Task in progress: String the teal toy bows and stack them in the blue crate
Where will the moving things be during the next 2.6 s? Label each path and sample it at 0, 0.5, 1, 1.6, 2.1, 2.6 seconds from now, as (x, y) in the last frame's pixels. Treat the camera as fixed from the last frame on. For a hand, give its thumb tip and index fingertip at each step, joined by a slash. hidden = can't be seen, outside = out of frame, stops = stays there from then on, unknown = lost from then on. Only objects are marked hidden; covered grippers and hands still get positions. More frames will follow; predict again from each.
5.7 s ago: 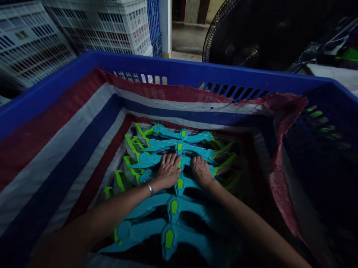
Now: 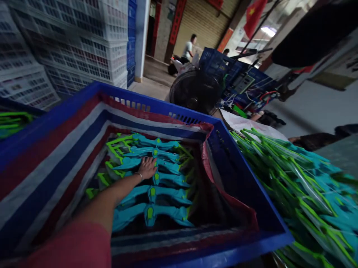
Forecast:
teal and green toy bow: hidden (165, 144) (155, 152) stops
left hand: (155, 166)/(156, 158) (156, 167)/(156, 159) (155, 167)/(155, 159) (154, 163)/(153, 155) (154, 162)/(153, 152) (156, 162)/(153, 151)

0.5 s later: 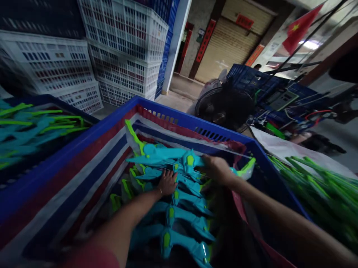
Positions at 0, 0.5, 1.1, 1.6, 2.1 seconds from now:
teal and green toy bow: (189, 160) (176, 165) stops
left hand: (176, 182)/(177, 173) (175, 183)/(176, 173) (175, 178)/(174, 169) (175, 177)/(175, 166) (177, 178)/(174, 165)
right hand: (199, 169)/(200, 162) (187, 167)/(185, 167) (186, 167)/(184, 167) (187, 171)/(185, 168) outside

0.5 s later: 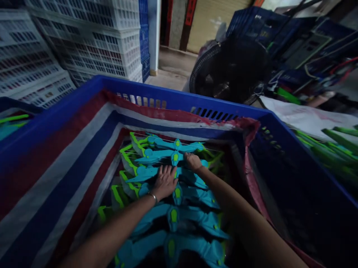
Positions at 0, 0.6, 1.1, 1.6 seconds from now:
left hand: (176, 179)/(176, 167) (175, 174)/(173, 163) (175, 173)/(173, 159) (177, 173)/(173, 158)

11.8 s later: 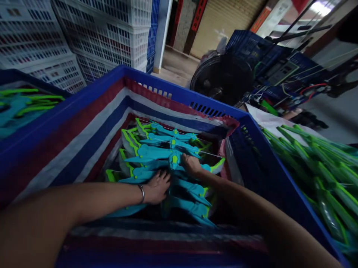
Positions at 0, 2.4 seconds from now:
left hand: (168, 195)/(175, 180) (174, 175)/(177, 161)

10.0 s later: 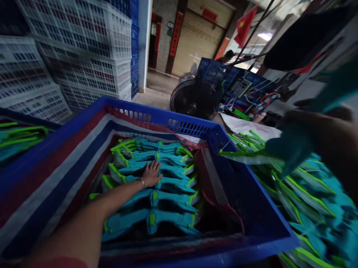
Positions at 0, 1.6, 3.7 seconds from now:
left hand: (161, 174)/(160, 163) (161, 170)/(160, 160) (147, 202)/(158, 181)

